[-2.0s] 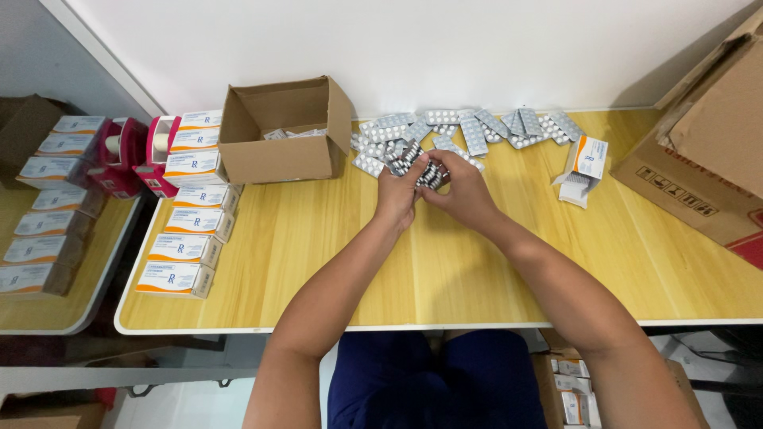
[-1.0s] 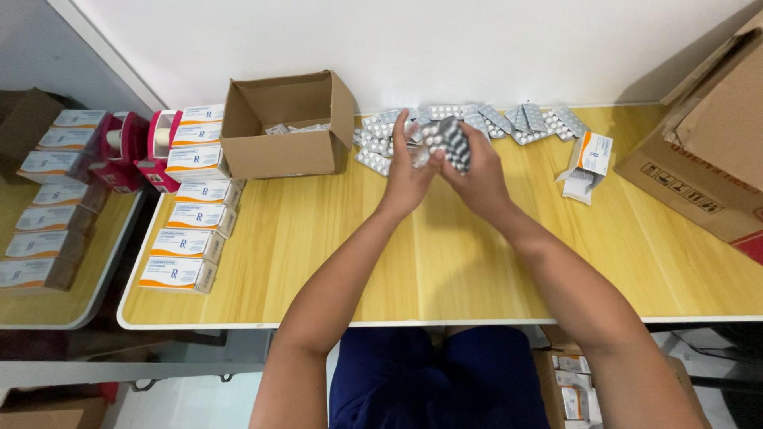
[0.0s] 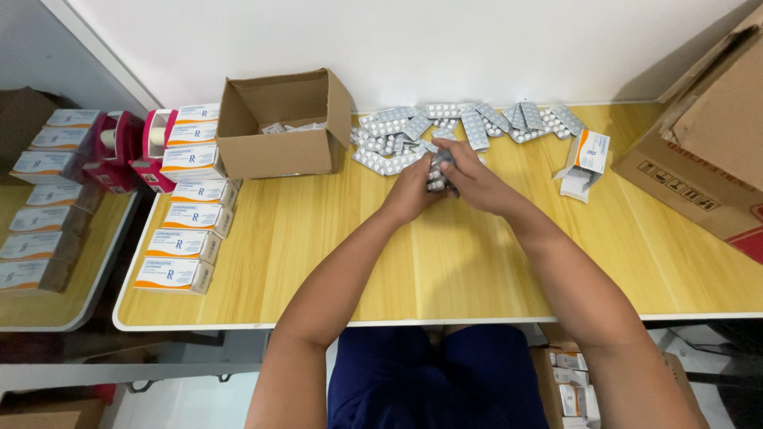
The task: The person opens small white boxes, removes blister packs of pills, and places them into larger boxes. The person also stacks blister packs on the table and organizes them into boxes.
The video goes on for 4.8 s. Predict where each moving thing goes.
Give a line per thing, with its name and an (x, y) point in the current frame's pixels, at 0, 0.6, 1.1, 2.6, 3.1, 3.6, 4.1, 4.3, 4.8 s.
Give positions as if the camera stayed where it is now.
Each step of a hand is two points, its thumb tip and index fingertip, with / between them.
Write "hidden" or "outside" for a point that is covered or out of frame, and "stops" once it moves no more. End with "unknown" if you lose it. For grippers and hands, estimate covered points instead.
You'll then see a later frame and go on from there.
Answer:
stack of silver blister packs: (438, 168) (429, 162) (431, 163) (419, 158) stops
left hand: (450, 192)/(442, 164) (445, 174)/(431, 146) (442, 180)/(432, 154) (432, 151)/(429, 142) stops
right hand: (443, 163)/(434, 143) (447, 169)/(449, 160) (435, 182)/(432, 148) (441, 162)/(436, 151) (439, 168)/(437, 154) (437, 168)/(435, 151) (433, 170)/(434, 149) stops

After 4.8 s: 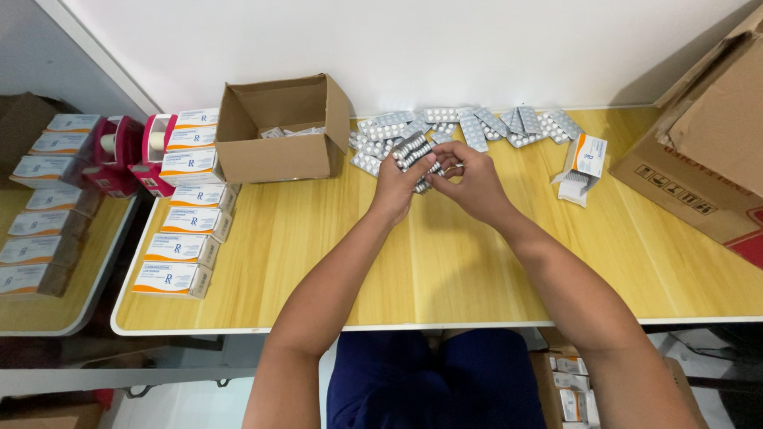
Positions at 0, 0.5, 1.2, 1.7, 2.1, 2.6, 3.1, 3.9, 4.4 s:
stack of silver blister packs: (416, 160) (417, 160) (446, 136) (610, 75) (631, 80) (497, 122) (441, 164) (435, 167) (438, 172)
small white and orange medicine box: (587, 158) (587, 158) (587, 158) (548, 138) (518, 123) (417, 144) (392, 149) (394, 144) (401, 150)
left hand: (430, 156)/(426, 147) (431, 156)/(425, 147) (441, 139)/(447, 129) (584, 156)/(601, 136) (508, 147)/(509, 94) (412, 166)/(408, 146) (390, 156)/(406, 131) (397, 161)/(417, 143) (400, 163)/(418, 146)
right hand: (428, 177)/(432, 153) (423, 182)/(430, 151) (439, 151)/(463, 123) (612, 85)/(605, 73) (639, 90)/(621, 81) (516, 135)/(497, 121) (457, 166)/(441, 168) (443, 170)/(429, 158) (440, 167)/(432, 165)

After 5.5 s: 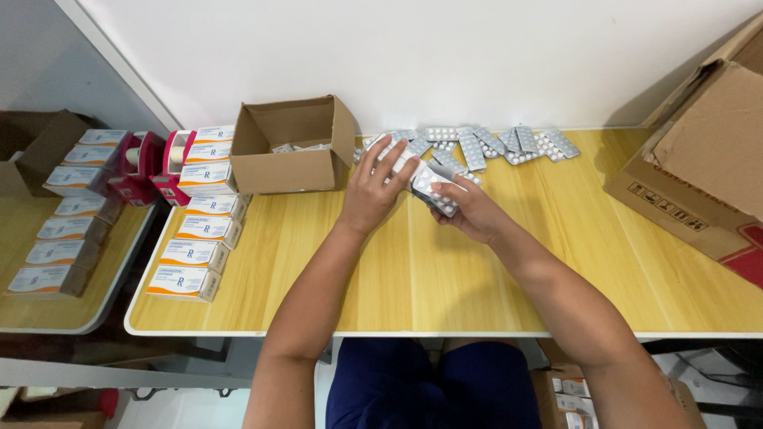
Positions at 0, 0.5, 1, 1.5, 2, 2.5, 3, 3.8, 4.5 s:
stack of silver blister packs: (436, 191) (435, 181) (434, 171) (417, 173) (428, 169) hidden hidden hidden hidden
small white and orange medicine box: (401, 163) (449, 191) (427, 177) (420, 175) (425, 175) (431, 185) (434, 187) (412, 163) (193, 202)
left hand: (406, 175)/(418, 158) (448, 204)/(455, 175) (442, 192)/(423, 156) (434, 189)/(406, 148) (443, 193)/(422, 171) (446, 190)/(429, 172) (446, 195)/(422, 173) (414, 191)/(397, 149) (204, 227)/(197, 212)
right hand: (437, 185)/(427, 175) (486, 159)/(480, 157) (448, 181)/(444, 146) (423, 205)/(423, 169) (478, 151)/(484, 122) (451, 166)/(450, 158) (435, 194)/(434, 181) (434, 181)/(436, 156) (410, 214)/(408, 186)

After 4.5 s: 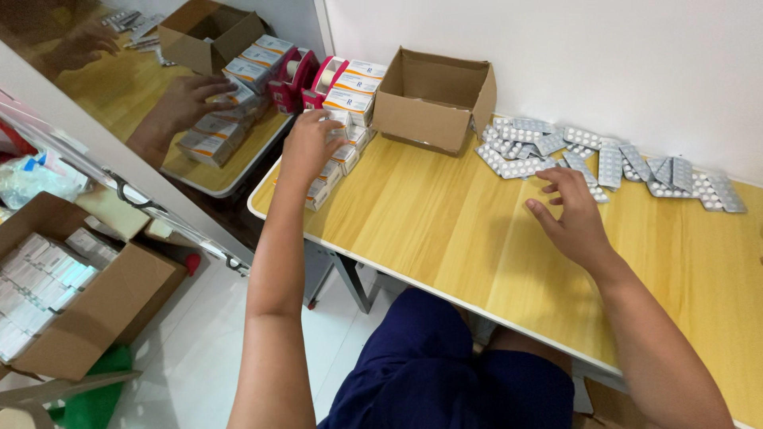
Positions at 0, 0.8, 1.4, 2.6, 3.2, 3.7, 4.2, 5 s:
loose handful of silver blister packs: hidden hidden hidden hidden outside outside outside (589, 194)
left hand: (339, 142)/(339, 127) (495, 165)/(500, 148) outside outside outside outside outside (564, 160)/(561, 139)
right hand: (528, 203)/(539, 176) (612, 190)/(627, 177) outside outside outside outside outside (595, 202)/(637, 162)

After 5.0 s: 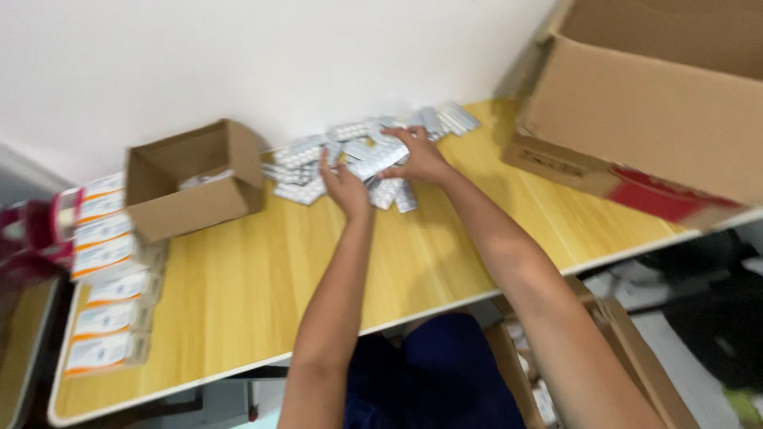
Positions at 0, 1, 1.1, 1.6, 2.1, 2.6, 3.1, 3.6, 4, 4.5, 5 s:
loose handful of silver blister packs: (381, 169) hidden hidden hidden hidden hidden (274, 140) stops
small white and orange medicine box: hidden hidden hidden hidden (704, 388) (714, 419) (643, 383) (475, 217) (398, 183) stops
small white and orange medicine box: hidden hidden hidden hidden outside outside (703, 398) (525, 212) (341, 161) (78, 61) (78, 61)
left hand: (338, 162)/(324, 148) (628, 341)/(627, 327) (628, 344)/(626, 330) (654, 374)/(651, 357) (692, 409)/(691, 376) outside/(715, 405) (624, 414)/(628, 383) (464, 245)/(486, 199) (406, 216)/(426, 158) (277, 124)/(270, 106) (221, 129)/(215, 114)
right hand: (381, 180)/(385, 132) (675, 386)/(673, 366) (680, 387)/(674, 367) (689, 391)/(690, 384) outside outside (663, 425)/outside (547, 244)/(552, 236) (460, 206)/(461, 183) (353, 168)/(349, 155) (324, 146)/(319, 130)

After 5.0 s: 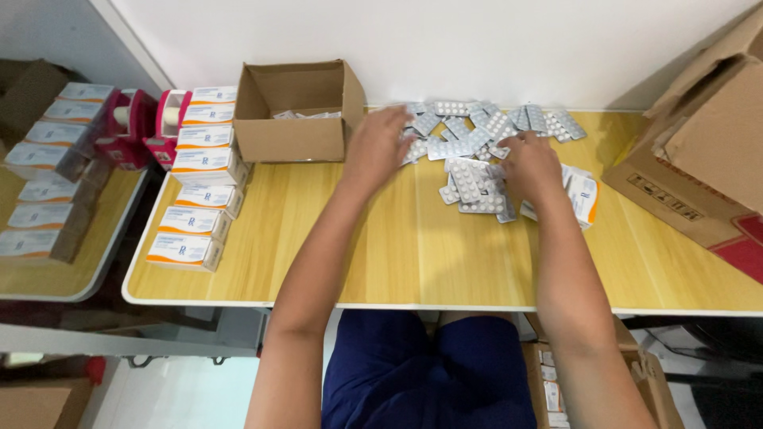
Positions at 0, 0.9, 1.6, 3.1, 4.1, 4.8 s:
small white and orange medicine box: (548, 194) (548, 194) (548, 194) (564, 105) (442, 77) (438, 97)
small open cardboard box: (297, 114) (311, 107) (320, 121) stops
folded paper leaflet: hidden (319, 101) (420, 92) (577, 116) (462, 114) (469, 111)
left hand: (411, 136)/(409, 119) (324, 119)/(320, 109) (404, 88)/(403, 79) (506, 123)/(507, 98) (427, 104)/(414, 104) (426, 111)/(407, 115)
right hand: (504, 165)/(502, 146) (462, 149)/(460, 134) (456, 123)/(451, 107) (610, 102)/(603, 97) (459, 141)/(453, 132) (487, 98)/(494, 105)

